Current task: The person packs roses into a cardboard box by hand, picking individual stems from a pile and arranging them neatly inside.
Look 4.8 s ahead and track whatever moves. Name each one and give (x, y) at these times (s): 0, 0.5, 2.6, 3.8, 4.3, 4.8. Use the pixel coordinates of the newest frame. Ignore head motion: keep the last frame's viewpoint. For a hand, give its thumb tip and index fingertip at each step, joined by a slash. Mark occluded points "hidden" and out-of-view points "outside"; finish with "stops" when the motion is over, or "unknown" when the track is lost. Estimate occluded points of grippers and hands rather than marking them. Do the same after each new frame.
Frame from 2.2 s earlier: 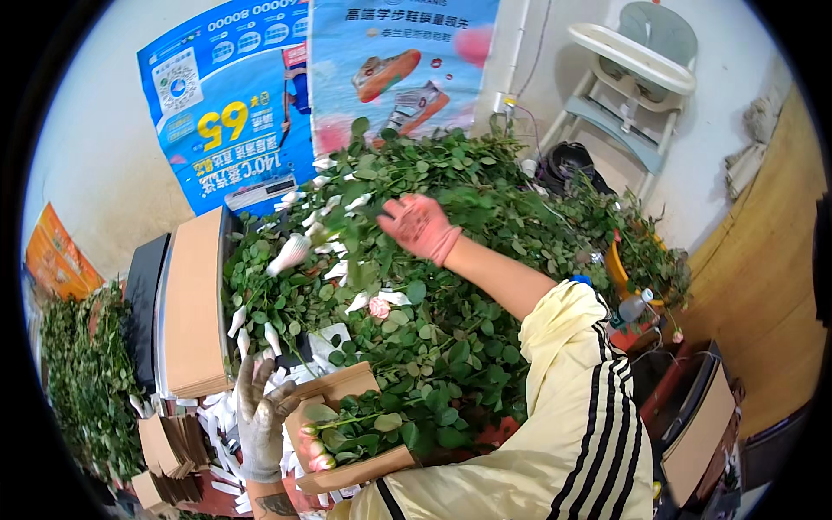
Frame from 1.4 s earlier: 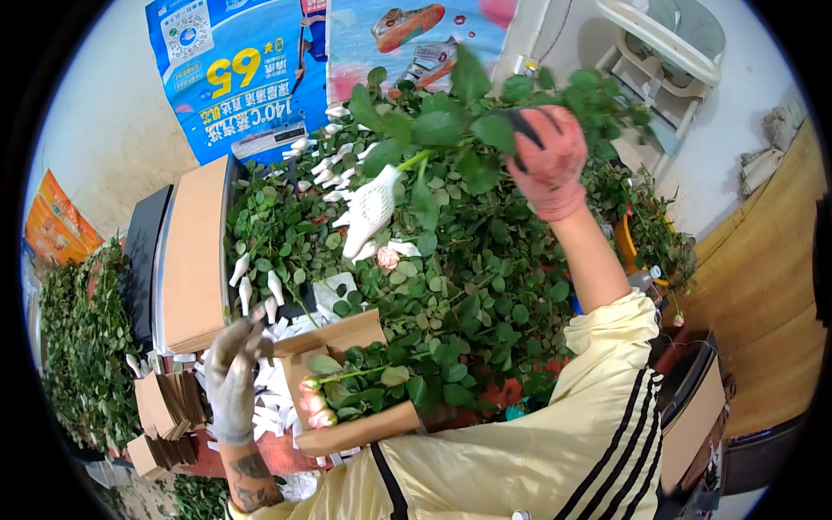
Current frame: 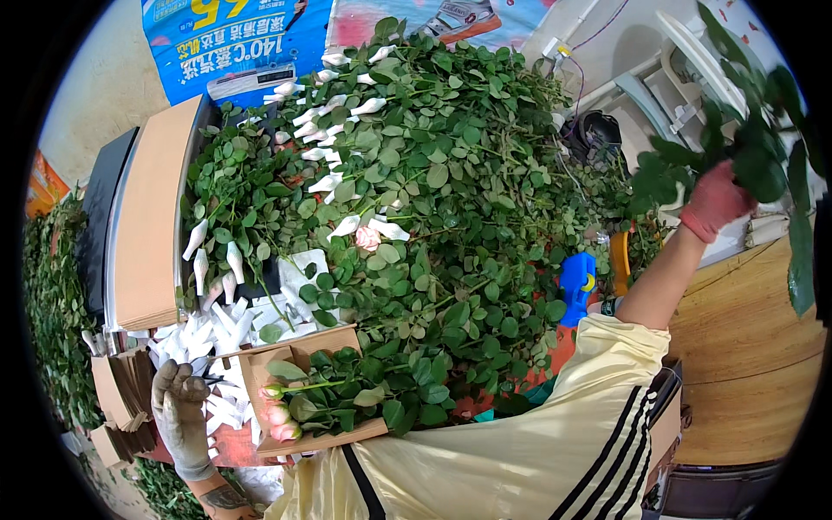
left hand: (165, 394)/(169, 361) (179, 413)/(181, 379) (149, 419)/(147, 381) (160, 415)/(161, 385) (161, 418)/(160, 384) (174, 424)/(173, 395)
right hand: (727, 148)/(740, 139) (414, 167)/(400, 145) (645, 133)/(646, 129) (419, 217)/(418, 204) (401, 184)/(398, 179) (398, 215)/(397, 213)

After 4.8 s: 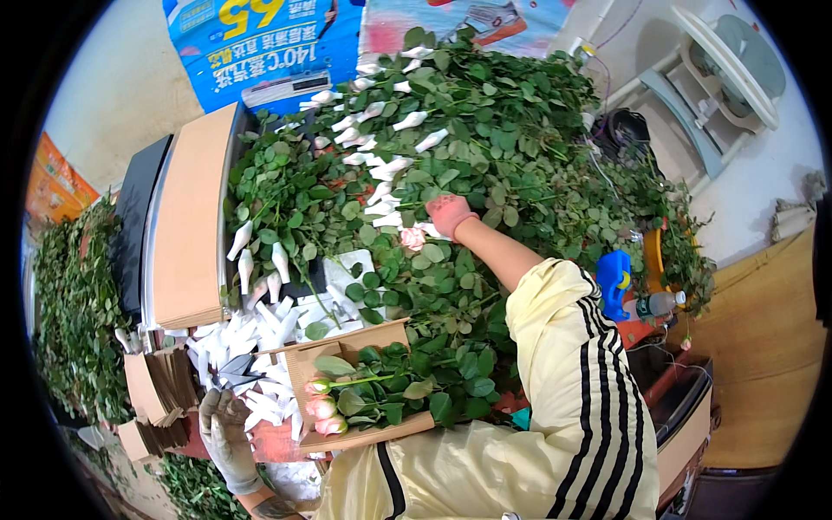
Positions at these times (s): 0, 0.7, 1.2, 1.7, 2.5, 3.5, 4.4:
pink rose with leafy stem: (442, 208) (534, 170) (540, 147) (662, 195) (625, 298) (374, 362) (372, 362)
leafy rose with white net sleeve: hidden hidden (490, 253) (481, 224) hidden hidden hidden
left hand: (212, 419)/(212, 391) (212, 415)/(212, 382) (508, 273)/(470, 244) (476, 236)/(466, 227) (332, 401)/(319, 365) (351, 428)/(330, 396) (297, 372)/(296, 361)
right hand: (436, 215)/(435, 212) (531, 160)/(533, 141) (534, 134)/(542, 121) (672, 171)/(671, 162) (605, 325)/(624, 315) (372, 357)/(359, 338) (367, 356)/(350, 345)

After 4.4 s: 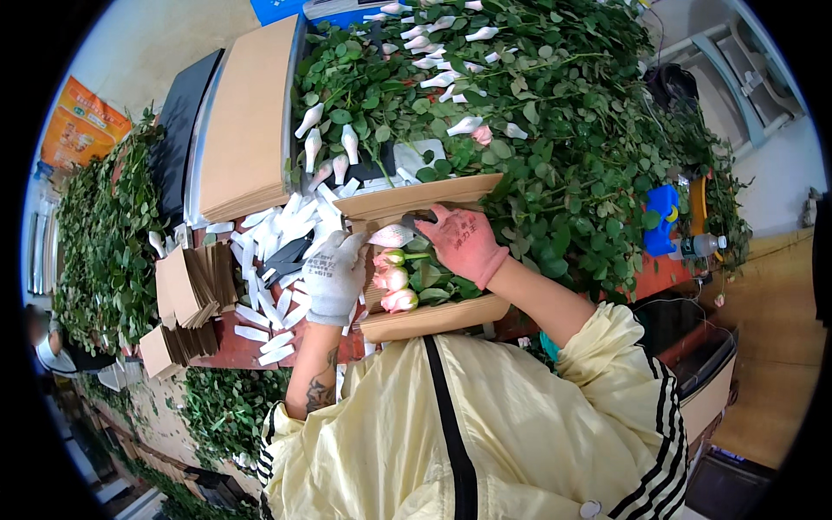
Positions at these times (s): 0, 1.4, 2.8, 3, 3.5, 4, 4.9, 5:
leafy rose with white net sleeve: (510, 123) (524, 119) (545, 104) (526, 118) (540, 95) (677, 104) hidden hidden
leafy rose with white net sleeve: hidden hidden hidden hidden hidden hidden (730, 224) (750, 211)
left hand: (364, 247)/(365, 235) (403, 281)/(396, 242) (391, 277)/(385, 245) (387, 278)/(382, 247) stops
right hand: (440, 235)/(422, 225) (516, 118)/(510, 113) (536, 97)/(533, 81) (529, 121)/(516, 101) (553, 102)/(544, 91) (684, 118)/(688, 111) (750, 229)/(747, 216) (774, 225)/(775, 216)

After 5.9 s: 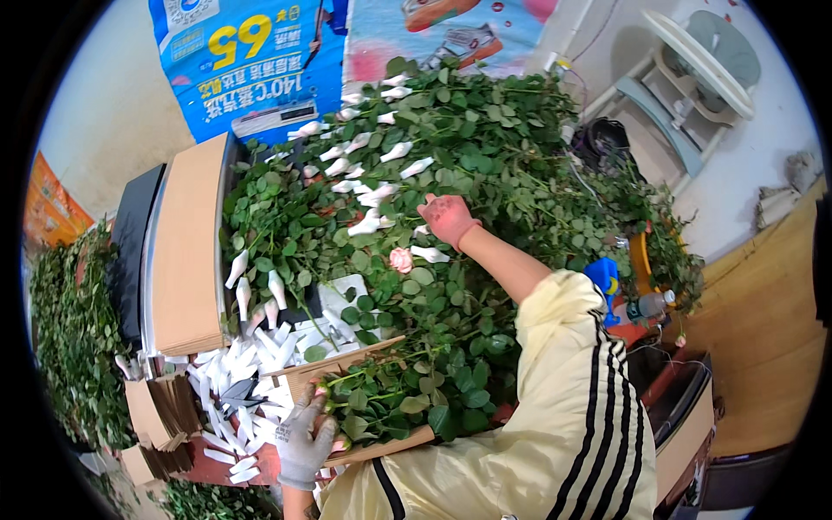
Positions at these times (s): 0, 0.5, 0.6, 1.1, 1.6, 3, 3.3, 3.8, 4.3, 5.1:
leafy rose with white net sleeve: (435, 214) (551, 290) (487, 340) (421, 384) (422, 375) (234, 202) (244, 236) stops
left hand: (329, 424)/(321, 398) (339, 426)/(321, 393) (334, 447)/(317, 401) (316, 459)/(309, 418) (343, 501)/(371, 441) (228, 248)/(240, 244) (224, 286)/(211, 263) (205, 419)/(187, 402) (270, 431)/(238, 421) (271, 434)/(240, 429)
right hand: (436, 215)/(433, 215) (555, 334)/(544, 312) (510, 373)/(496, 349) (438, 405)/(425, 397) (436, 398)/(424, 387) (473, 483)/(447, 452) (481, 240)/(475, 220) (440, 202)/(431, 176) (438, 180)/(432, 169) (435, 251)/(420, 235)

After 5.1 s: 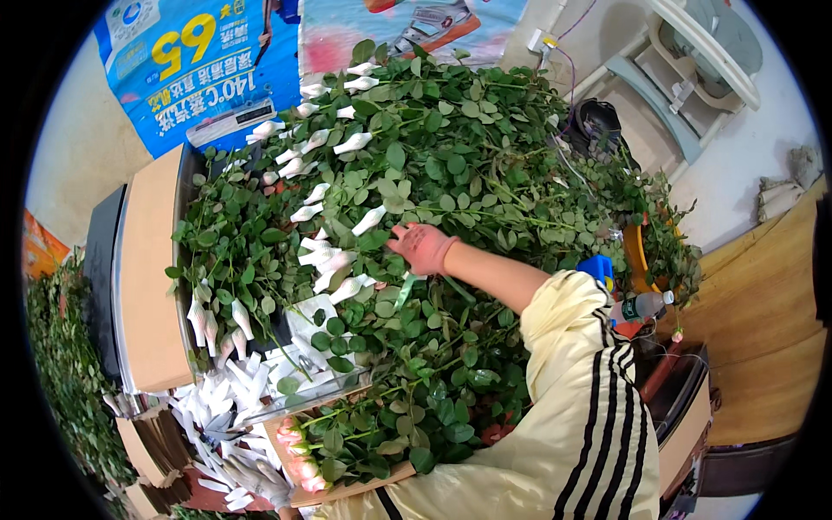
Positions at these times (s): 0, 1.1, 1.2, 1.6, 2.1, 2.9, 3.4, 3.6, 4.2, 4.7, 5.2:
pink rose with leafy stem: (416, 214) (502, 203) (430, 173) (247, 252) (388, 432) (393, 418) (342, 429) (332, 425) (370, 423) (361, 456) (324, 414)
white foam net sleeve: (369, 220) (488, 325) (450, 329) (244, 320) hidden hidden (300, 420) (296, 415) (194, 413) (216, 438) (216, 438)
left hand: (259, 460)/(229, 457) (259, 457)/(229, 454) (260, 456)/(232, 453) (267, 456)/(236, 452) (273, 484)/(260, 460) (308, 453)/(298, 430) (299, 453)/(289, 427) (290, 448)/(279, 426) (214, 453)/(191, 431) (333, 491)/(313, 470) (330, 462)/(306, 431)
right hand: (408, 261)/(390, 244) (507, 235)/(493, 217) (444, 247)/(427, 241) (256, 250)/(235, 256) (375, 434)/(379, 432) (382, 421)/(373, 410) (341, 443)/(327, 420) (348, 436)/(327, 416) (382, 436)/(355, 426) (381, 454)/(357, 450) (325, 417)/(310, 410)

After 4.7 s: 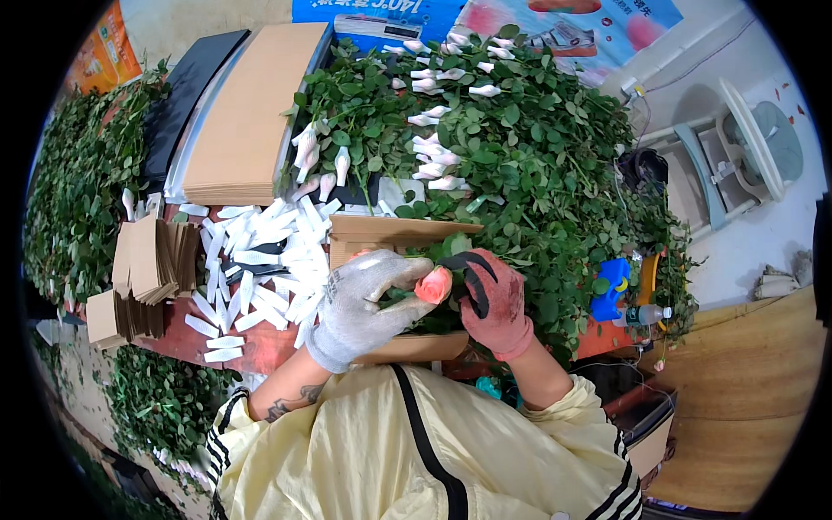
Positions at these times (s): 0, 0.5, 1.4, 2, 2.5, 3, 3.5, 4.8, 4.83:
pink rose with leafy stem: (471, 270) (421, 247) (413, 246) stops
left hand: (425, 304)/(424, 268) (391, 307)/(376, 272) (376, 296)/(372, 277) (355, 293)/(362, 278) (368, 305)/(374, 274) (367, 358)/(369, 332) (380, 356)/(376, 316) (394, 329)/(371, 274) (394, 329)/(371, 275)
right hand: (466, 294)/(467, 266) (419, 252)/(409, 240) (395, 260)/(390, 249) (400, 269)/(395, 254) (398, 331)/(398, 314) (401, 320)/(401, 293) (399, 316)/(398, 300) (397, 278)/(387, 261) (397, 277)/(387, 260)

